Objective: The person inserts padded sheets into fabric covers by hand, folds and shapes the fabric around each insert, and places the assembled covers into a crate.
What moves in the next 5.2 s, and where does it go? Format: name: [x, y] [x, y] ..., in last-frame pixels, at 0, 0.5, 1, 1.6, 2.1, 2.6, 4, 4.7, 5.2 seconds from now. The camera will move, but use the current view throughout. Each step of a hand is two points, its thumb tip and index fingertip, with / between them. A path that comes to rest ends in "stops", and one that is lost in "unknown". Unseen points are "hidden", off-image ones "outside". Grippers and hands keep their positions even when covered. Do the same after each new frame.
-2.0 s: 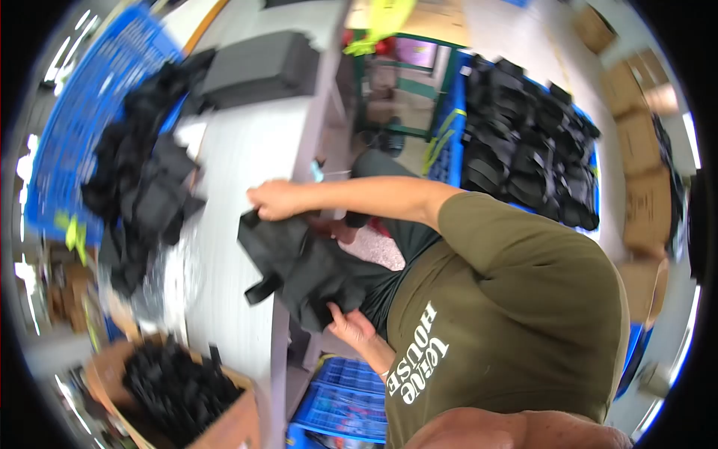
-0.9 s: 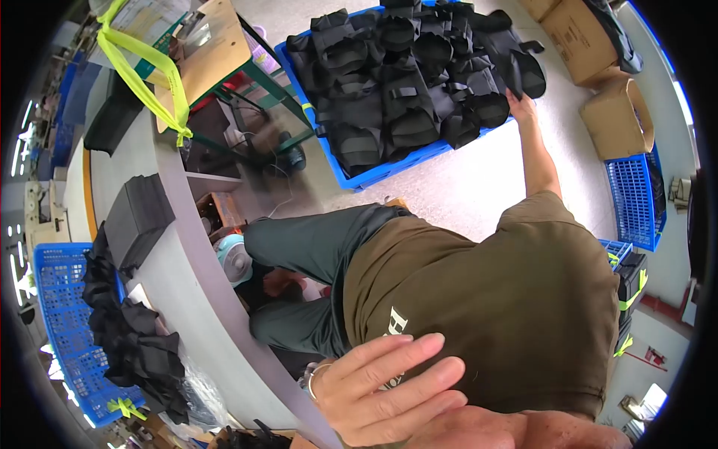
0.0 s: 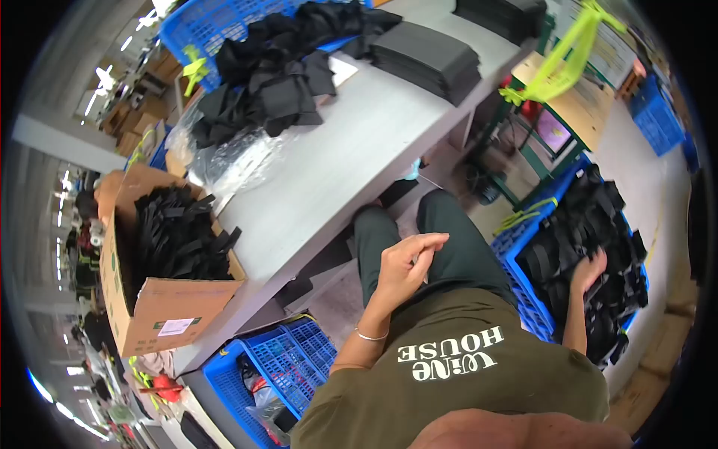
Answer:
black fabric cover with straps: [287, 99] [287, 99] [324, 137] [352, 162] [393, 193] [417, 205] [393, 211] [408, 247] [388, 219]
left hand: [430, 247]/[443, 237] [387, 241]/[389, 235] [365, 226]/[351, 216] [365, 184]/[363, 179] [438, 238]/[435, 232] [362, 176]/[359, 175] [375, 188]/[372, 188] [393, 238]/[407, 232] [380, 235]/[382, 217]
right hand: [590, 257]/[598, 247] [310, 135]/[299, 126] [347, 165]/[339, 155] [373, 204]/[364, 196] [363, 176]/[358, 161] [373, 176]/[364, 166] [385, 203]/[398, 158] [368, 210]/[372, 216] [375, 245]/[378, 256]

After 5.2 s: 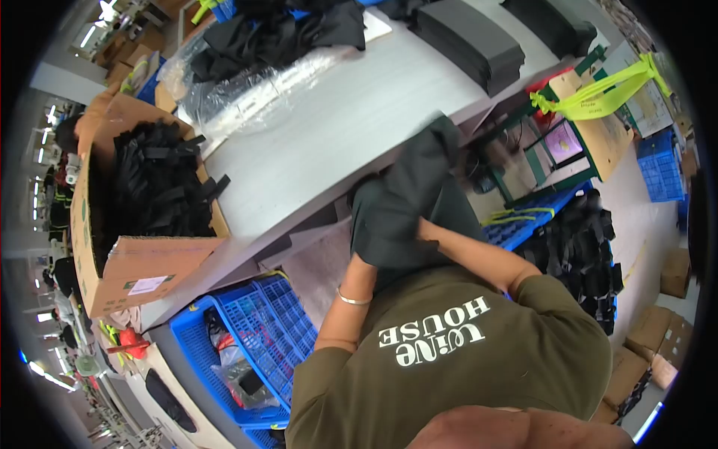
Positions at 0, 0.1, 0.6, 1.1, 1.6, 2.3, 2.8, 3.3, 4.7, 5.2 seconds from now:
black fabric cover with straps: [404, 196] [380, 188] [357, 209] [365, 231] [387, 223] [370, 222] [378, 210] [358, 210] [335, 125] [355, 123]
left hand: [395, 213]/[399, 194] [381, 205]/[385, 185] [362, 176]/[352, 152] [387, 205]/[381, 182] [406, 219]/[397, 199] [358, 228]/[363, 207] [386, 228]/[386, 204] [333, 228]/[339, 208] [331, 187]/[340, 183] [325, 129]/[343, 129]
right hand: [385, 221]/[386, 233] [382, 230]/[383, 241] [391, 248]/[392, 253] [435, 165]/[438, 146] [420, 182]/[418, 175] [440, 186]/[431, 190] [431, 172]/[421, 157] [427, 184]/[425, 189] [405, 90]/[405, 79] [393, 131]/[380, 131]

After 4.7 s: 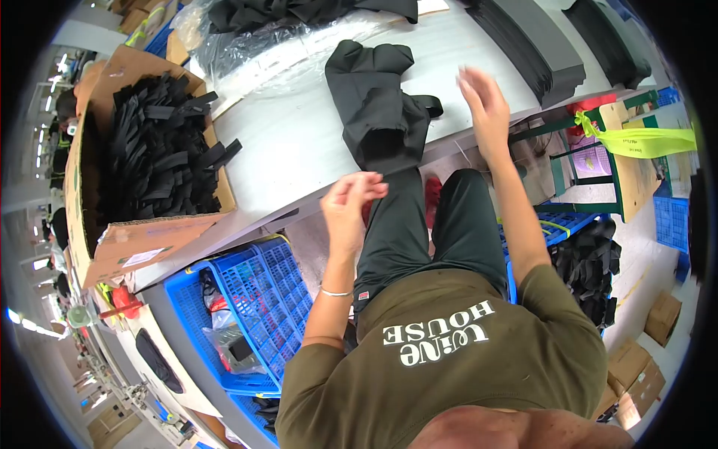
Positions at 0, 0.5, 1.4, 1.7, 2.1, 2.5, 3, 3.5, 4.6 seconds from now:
black fabric cover with straps: [376, 107] [399, 109] [393, 93] [395, 78] [390, 85] stops
dark gray padded sheet: hidden hidden hidden hidden [549, 36] [543, 28] [567, 58] [470, 210] [433, 223]
left hand: [361, 179]/[371, 174] [364, 110]/[383, 112] [353, 124]/[353, 115] [405, 128]/[399, 117] [369, 135]/[349, 113] [371, 133]/[349, 116] [405, 165]/[382, 142] [438, 208]/[483, 177] [419, 229]/[420, 195]
right hand: [465, 85]/[465, 71] [439, 126]/[424, 121] [457, 115]/[459, 109] [423, 132]/[431, 121] [460, 117]/[466, 100] [537, 55]/[546, 45] [552, 84]/[556, 93] [474, 256]/[474, 254] [469, 255]/[476, 257]

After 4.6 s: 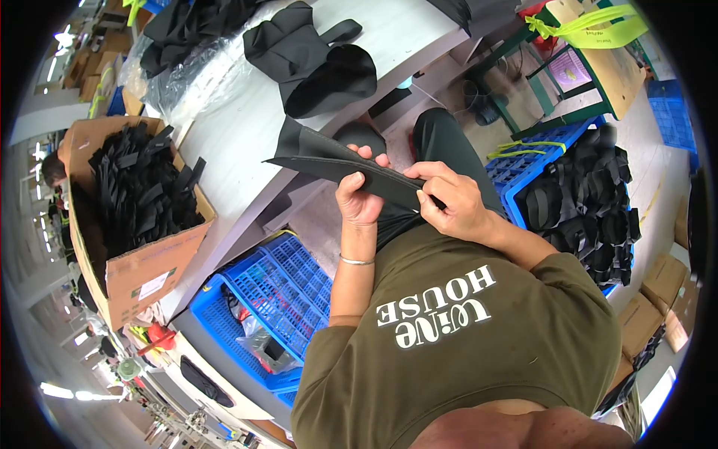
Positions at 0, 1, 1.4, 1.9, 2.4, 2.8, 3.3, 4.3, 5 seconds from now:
black fabric cover with straps: [309, 62] [309, 62] [300, 54] [343, 81] [361, 83] [365, 84] [363, 83] [349, 65] [340, 83]
dark gray padded sheet: [353, 168] [388, 139] [377, 132] hidden hidden hidden hidden hidden hidden
left hand: [360, 180]/[350, 146] [331, 129]/[325, 120] [311, 111]/[299, 91] [395, 152]/[408, 130] [381, 159]/[357, 117] [377, 161]/[361, 126] [376, 160]/[352, 125] [352, 144]/[359, 141] [381, 147]/[390, 142]
right hand: [423, 191]/[428, 191] [431, 160]/[424, 138] [413, 146]/[406, 123] [377, 130]/[374, 118] [393, 97]/[374, 91] [397, 100]/[378, 99] [393, 100]/[374, 99] [350, 134]/[342, 118] [339, 136]/[340, 127]

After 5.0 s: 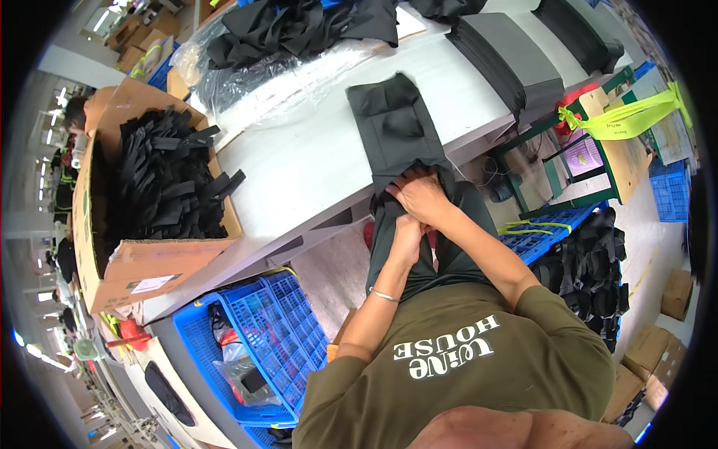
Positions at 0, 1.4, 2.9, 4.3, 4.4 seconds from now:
black fabric cover with straps: [402, 140] [517, 197] [629, 356] [633, 341] [633, 341]
left hand: [425, 209]/[432, 206] [454, 108]/[428, 84] [423, 149]/[405, 124] [422, 167]/[408, 126] [422, 168]/[409, 127]
right hand: [393, 190]/[394, 182] [527, 215]/[523, 208] [597, 364]/[596, 377] [610, 319]/[622, 315] [611, 309]/[625, 302]

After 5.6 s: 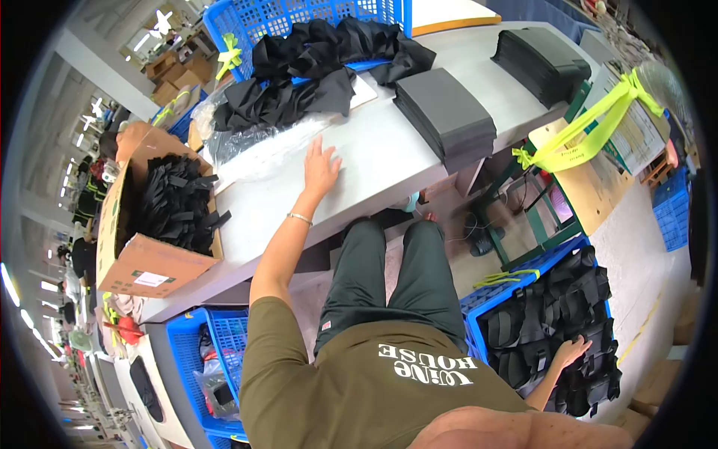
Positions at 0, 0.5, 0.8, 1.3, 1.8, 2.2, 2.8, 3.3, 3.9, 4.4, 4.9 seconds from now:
black fabric cover: [325, 93] [339, 98] [380, 168] [366, 216] [389, 220] [392, 222] [382, 208] [343, 231] [363, 265] [353, 289] [372, 296]
left hand: [338, 160]/[333, 150] [335, 119]/[334, 113] [368, 198]/[368, 181] [395, 264]/[395, 258] [375, 237]/[371, 214] [363, 213]/[372, 196] [357, 221]/[360, 217] [306, 184]/[309, 184] [359, 226]/[358, 229] [332, 234]/[344, 241] [353, 284]/[361, 270]
right hand: [574, 344]/[581, 336] [463, 247]/[457, 235] [371, 213]/[369, 205] [368, 229]/[370, 222] [370, 231]/[374, 221] [380, 222]/[384, 211] [356, 210]/[356, 210] [374, 260]/[363, 250] [363, 252]/[374, 230] [361, 256]/[357, 265] [325, 270]/[327, 270]

